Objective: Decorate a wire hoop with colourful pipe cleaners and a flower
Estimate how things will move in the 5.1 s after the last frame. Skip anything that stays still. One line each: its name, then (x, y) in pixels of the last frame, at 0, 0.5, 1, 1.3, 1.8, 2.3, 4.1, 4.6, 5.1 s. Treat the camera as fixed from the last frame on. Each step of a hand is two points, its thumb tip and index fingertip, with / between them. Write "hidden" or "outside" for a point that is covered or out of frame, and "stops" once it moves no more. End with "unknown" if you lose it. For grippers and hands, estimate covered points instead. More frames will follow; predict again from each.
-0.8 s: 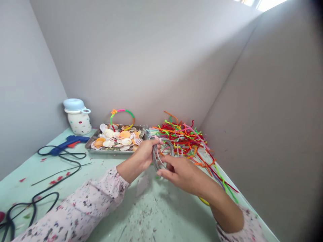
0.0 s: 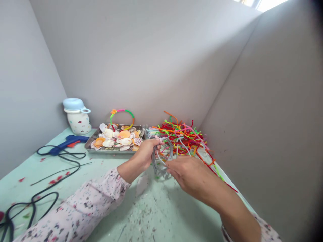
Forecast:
bundle of silver wire hoops: (163, 157) (164, 154) (164, 156) (164, 151) (164, 151) (164, 154) (158, 143) (155, 144) (155, 144)
single silver wire hoop: hidden hidden (180, 148) (177, 150) (179, 154) (179, 154) (218, 134) (189, 147) (172, 151)
left hand: (162, 141)/(163, 144) (163, 141)/(164, 144) (163, 141)/(165, 144) (162, 141)/(163, 143) (164, 140)/(163, 144) (165, 143)/(164, 146) (154, 131)/(151, 131) (162, 136)/(165, 137) (156, 150)/(159, 153)
right hand: (172, 169)/(174, 177) (164, 167)/(162, 167) (170, 170)/(172, 177) (163, 166)/(159, 157) (169, 175)/(164, 176) (168, 177)/(167, 182) (231, 129)/(225, 123) (208, 134)/(200, 131) (182, 162)/(176, 159)

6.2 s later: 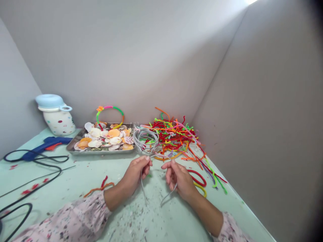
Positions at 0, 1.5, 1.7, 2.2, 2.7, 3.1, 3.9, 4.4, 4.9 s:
single silver wire hoop: (159, 180) (160, 183) (160, 184) (160, 183) (160, 183) (161, 192) stops
long red pipe cleaner: (212, 171) (212, 171) (212, 171) (202, 162) (208, 148) (185, 135) (166, 143) (162, 138) (167, 146)
lime green pipe cleaner: (218, 179) hidden hidden hidden (213, 165) (192, 212) (200, 218) (195, 158) hidden
left hand: (150, 157)/(152, 165) (152, 159)/(154, 169) (153, 159)/(155, 169) (152, 159)/(154, 168) (153, 160)/(154, 169) (156, 169)/(153, 170) (158, 171)/(158, 178) (155, 168)/(156, 173) (157, 168)/(159, 176)
right hand: (172, 160)/(162, 167) (187, 132)/(185, 132) (187, 133)/(186, 131) (190, 151)/(190, 150) (203, 133)/(202, 134) (186, 128)/(186, 130) (187, 179)/(184, 172) (194, 155)/(195, 157) (162, 161)/(162, 167)

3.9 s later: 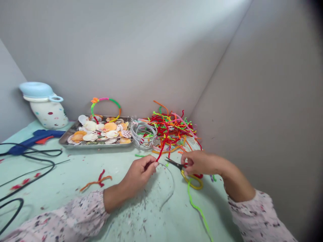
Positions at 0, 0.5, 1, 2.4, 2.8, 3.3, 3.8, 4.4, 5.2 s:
long red pipe cleaner: (166, 136) (162, 130) (166, 139) (177, 149) (175, 146) (175, 147) (173, 147) (163, 163) (157, 171)
lime green pipe cleaner: (197, 207) (193, 151) hidden hidden hidden hidden hidden hidden hidden
left hand: (157, 164)/(157, 170) (155, 160)/(155, 166) (156, 161)/(158, 169) (154, 166)/(149, 175) (158, 169)/(156, 175) (156, 164)/(156, 170) (159, 170)/(158, 174) (161, 169)/(149, 178) (161, 167)/(160, 176)
right hand: (186, 171)/(182, 164) (192, 149)/(193, 150) (161, 154)/(160, 160) (168, 152)/(168, 156) (168, 153)/(167, 158) (166, 155)/(165, 156) (168, 152)/(168, 159) (172, 149)/(171, 154) (171, 150)/(168, 152)

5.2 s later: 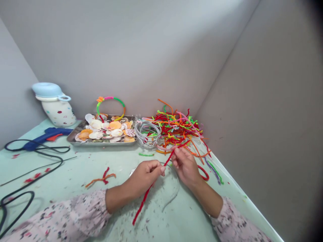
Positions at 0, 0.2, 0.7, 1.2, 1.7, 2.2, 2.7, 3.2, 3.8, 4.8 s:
single silver wire hoop: (164, 184) (164, 184) (163, 184) (163, 184) (164, 184) (164, 184) (164, 185) (164, 185) (162, 187) (161, 190)
long red pipe cleaner: (160, 171) (161, 171) (161, 173) (158, 188) (145, 191) (145, 193) (147, 186) (150, 183) (158, 171) (190, 143)
left hand: (165, 167)/(163, 176) (166, 168)/(164, 176) (165, 170)/(163, 178) (169, 174)/(166, 180) (164, 165)/(167, 178) (165, 165)/(166, 179) (161, 162)/(164, 175) (162, 163)/(163, 172) (162, 167)/(164, 175) (157, 160)/(160, 170)
right hand: (175, 149)/(172, 152) (180, 145)/(179, 149) (189, 140)/(187, 142) (178, 144)/(176, 148) (180, 144)/(178, 147) (183, 143)/(174, 143) (177, 148)/(174, 146) (182, 146)/(181, 146) (189, 142)/(189, 142) (169, 154)/(167, 157)

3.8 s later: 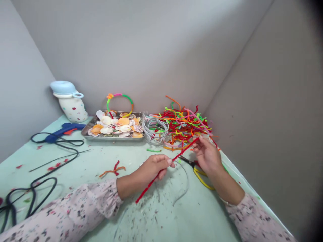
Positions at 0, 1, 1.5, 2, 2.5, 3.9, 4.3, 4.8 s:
single silver wire hoop: (173, 179) (172, 183) (172, 180) (174, 181) (173, 179) (180, 155) (189, 152) (189, 147)
long red pipe cleaner: (168, 165) (200, 138) (206, 141) (228, 148) (212, 146) (199, 122) (208, 125) (217, 130)
left hand: (172, 161)/(174, 169) (167, 154)/(170, 164) (169, 160)/(170, 167) (172, 159)/(172, 167) (169, 156)/(169, 162) (156, 143)/(159, 145) (169, 167)/(173, 162) (172, 160)/(176, 164)
right hand: (198, 137)/(199, 138) (178, 149)/(176, 152) (186, 144)/(183, 146) (176, 153)/(174, 157) (179, 150)/(176, 154) (195, 141)/(190, 145) (207, 135)/(202, 139) (212, 134)/(207, 138)

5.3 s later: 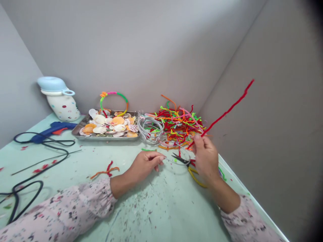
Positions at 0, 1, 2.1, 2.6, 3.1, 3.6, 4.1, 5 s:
single silver wire hoop: (179, 159) (174, 159) (171, 157) stops
long red pipe cleaner: (222, 116) (207, 148) (217, 155) (194, 133) (193, 135) (192, 131) (189, 130) (222, 136)
left hand: (165, 157)/(166, 161) (166, 159)/(162, 154) (165, 157)/(163, 159) (164, 156)/(163, 162) (165, 156)/(162, 163) (165, 157)/(162, 163) (164, 157)/(163, 163) (164, 157)/(159, 165)
right hand: (195, 137)/(190, 143) (171, 153)/(169, 151) (167, 158)/(164, 158) (167, 158)/(165, 161) (166, 158)/(165, 162) (167, 157)/(166, 160) (167, 157)/(164, 159) (166, 160)/(165, 162)

